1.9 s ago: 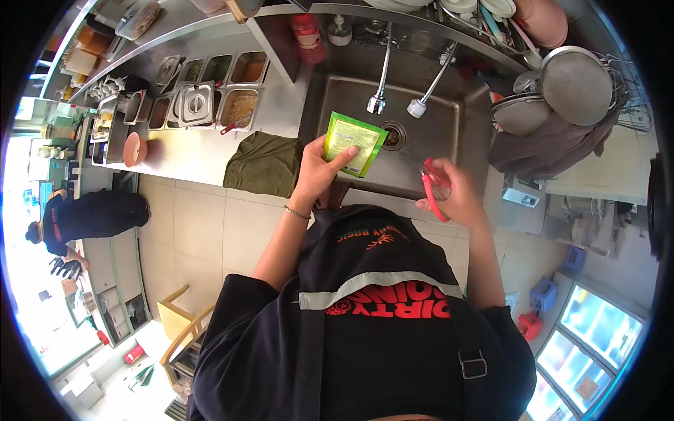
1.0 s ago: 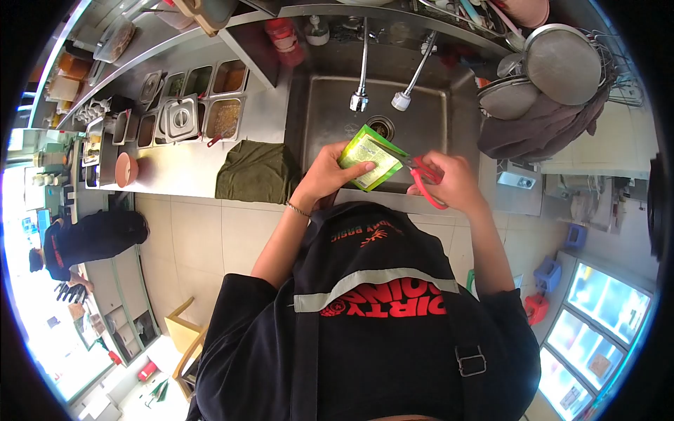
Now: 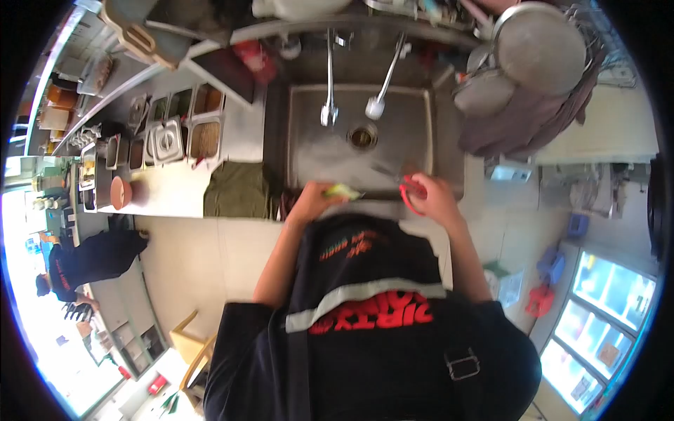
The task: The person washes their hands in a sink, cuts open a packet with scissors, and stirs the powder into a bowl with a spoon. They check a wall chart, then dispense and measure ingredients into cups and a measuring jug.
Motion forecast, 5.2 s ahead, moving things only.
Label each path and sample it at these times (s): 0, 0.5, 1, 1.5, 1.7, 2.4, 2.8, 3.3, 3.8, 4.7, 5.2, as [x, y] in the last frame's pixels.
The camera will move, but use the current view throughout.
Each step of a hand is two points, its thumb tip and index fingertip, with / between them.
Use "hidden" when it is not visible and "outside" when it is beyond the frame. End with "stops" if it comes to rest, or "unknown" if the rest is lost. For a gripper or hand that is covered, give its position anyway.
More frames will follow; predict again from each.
green powder packet: [341, 193] [304, 209] [232, 240] [184, 250] [176, 256] [122, 219] [112, 195] [120, 174] [107, 188] [106, 195] [108, 194]
red-handled scissors: [402, 183] [282, 26] outside outside outside hidden hidden hidden hidden hidden hidden
left hand: [344, 199]/[341, 192] [311, 210]/[307, 208] [237, 243]/[238, 238] [186, 252]/[186, 249] [179, 258]/[179, 254] [119, 219]/[119, 216] [103, 211]/[102, 204] [107, 207]/[109, 204] [99, 205]/[95, 200] [108, 201]/[108, 198] [111, 198]/[110, 196]
right hand: [405, 195]/[414, 181] [294, 47]/[287, 38] outside outside outside [129, 220]/[127, 213] [111, 195]/[112, 188] [119, 176]/[121, 170] [117, 181]/[119, 175] [105, 195]/[104, 190] [107, 194]/[105, 190]

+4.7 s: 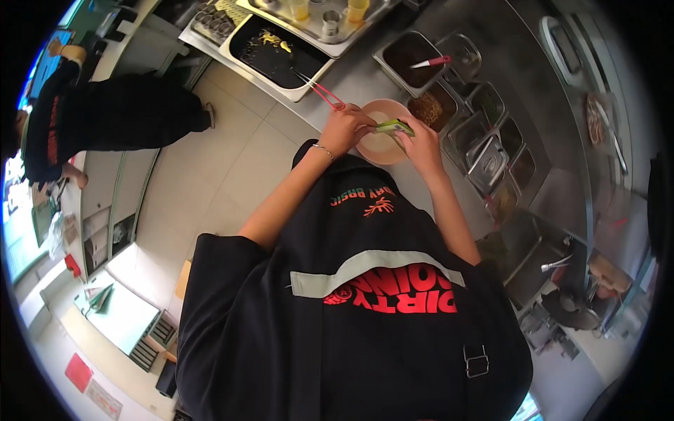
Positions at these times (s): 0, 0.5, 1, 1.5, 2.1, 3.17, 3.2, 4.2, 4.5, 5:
left hand: [371, 130]/[375, 125] [368, 122]/[369, 117] [404, 135]/[410, 102] [397, 131]/[404, 105] [390, 124]/[395, 118] [384, 125]/[391, 117] [385, 125]/[392, 117] [393, 130]/[400, 126] [390, 133]/[398, 127] [385, 134]/[396, 130]
right hand: [400, 131]/[402, 119] [398, 130]/[398, 119] [404, 129]/[402, 121] [404, 129]/[404, 121] [411, 136]/[412, 125] [417, 129]/[413, 120] [417, 129]/[413, 120] [411, 129]/[407, 124] stops

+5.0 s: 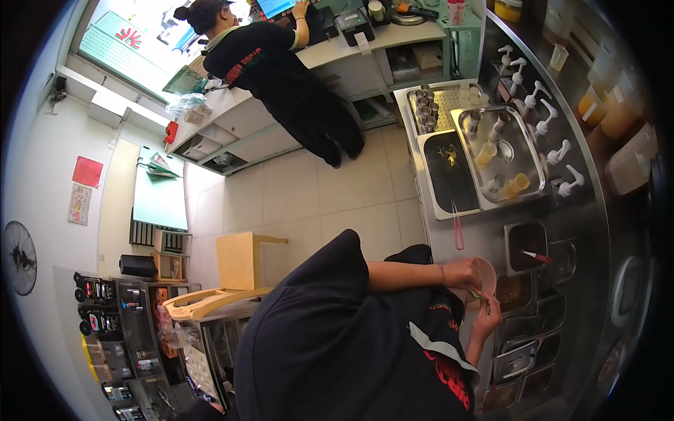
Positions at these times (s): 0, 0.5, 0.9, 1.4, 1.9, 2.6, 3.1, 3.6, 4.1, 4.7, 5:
green powder packet: [477, 295] [481, 297] [477, 292] [480, 294] [489, 316] [450, 405] outside outside outside hidden hidden
pink bowl: [476, 283] [476, 283] [476, 283] [476, 283] [469, 282] [454, 330] outside outside outside outside outside
metal spoon: [461, 304] [461, 304] [461, 304] [461, 304] [460, 300] [437, 343] outside outside outside outside outside
left hand: [470, 289]/[478, 291] [471, 292]/[478, 294] [467, 285]/[475, 288] [477, 285]/[492, 287] [457, 274]/[465, 255] [444, 328]/[456, 322] outside outside outside outside outside
right hand: [485, 300]/[486, 295] [485, 303]/[486, 297] [484, 302]/[486, 296] [484, 303]/[488, 297] [487, 329]/[491, 329] [438, 409]/[446, 405] outside outside outside outside outside

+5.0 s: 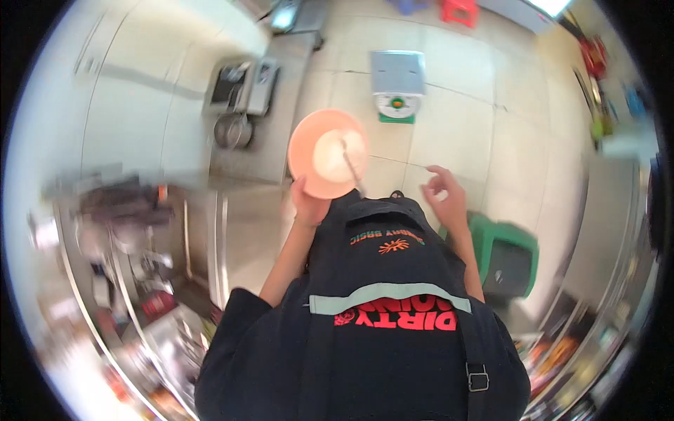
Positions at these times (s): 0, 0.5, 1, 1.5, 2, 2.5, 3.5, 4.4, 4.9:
pink bowl: [329, 154] [223, 242] [198, 319] [206, 348] [225, 374] [245, 404] outside outside outside
metal spoon: [351, 166] [218, 238] [191, 319] [196, 358] [212, 386] [240, 415] outside outside outside
left hand: [296, 177]/[308, 153] [238, 265]/[227, 252] [207, 336]/[208, 321] [214, 364]/[216, 352] [236, 386]/[233, 375] [256, 414]/[255, 404] outside outside outside
right hand: [425, 187]/[429, 168] [213, 237]/[212, 236] [181, 316]/[185, 316] [188, 352]/[189, 354] [205, 381]/[206, 383] [231, 412]/[233, 413] outside outside outside

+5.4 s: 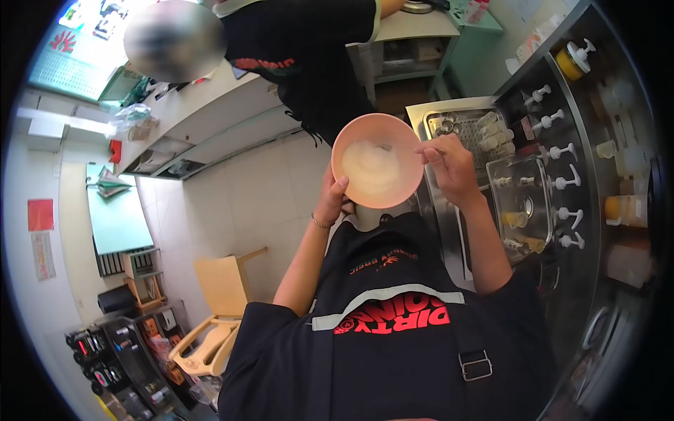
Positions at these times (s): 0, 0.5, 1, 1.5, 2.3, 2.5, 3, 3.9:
pink bowl: [377, 161] [390, 124] [404, 72] [371, 9] [419, 145] [428, 174] [442, 321] outside
metal spoon: [405, 151] [410, 97] [438, 83] [408, 7] [432, 127] [443, 177] [457, 365] outside
left hand: [347, 178]/[352, 152] [356, 119]/[370, 106] [378, 78]/[380, 67] [335, 13]/[357, 17] [390, 121]/[412, 124] [395, 157]/[412, 147] [409, 334]/[434, 300] outside
right hand: [426, 150]/[421, 149] [422, 103]/[424, 102] [476, 76]/[459, 84] outside [441, 153]/[441, 147] [452, 204]/[449, 200] [439, 380]/[443, 378] outside

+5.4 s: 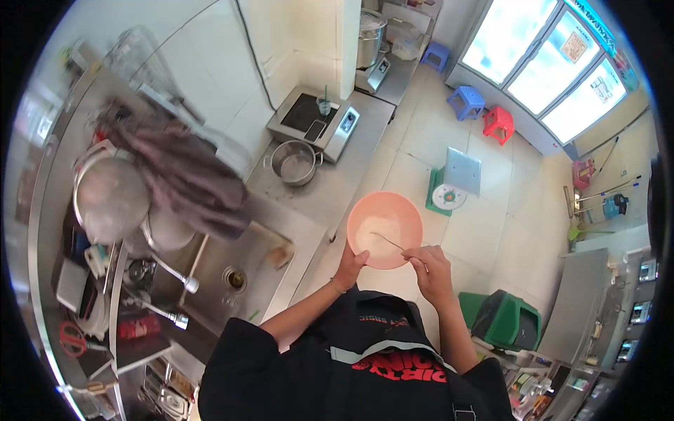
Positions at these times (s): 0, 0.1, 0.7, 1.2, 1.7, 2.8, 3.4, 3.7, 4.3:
pink bowl: [384, 229] [393, 204] [414, 110] [421, 59] [441, 40] hidden [420, 38] [422, 27] [418, 18]
metal spoon: [391, 242] [402, 206] [436, 83] [436, 60] [451, 40] hidden [426, 35] [428, 24] [425, 15]
left hand: [368, 252]/[364, 229] [375, 216]/[373, 204] [399, 115]/[398, 116] [406, 53]/[406, 59] [430, 36]/[430, 44] unknown
right hand: [420, 252]/[414, 251] [428, 220]/[422, 217] [452, 67]/[441, 68] [446, 16]/[441, 20] outside outside outside stops

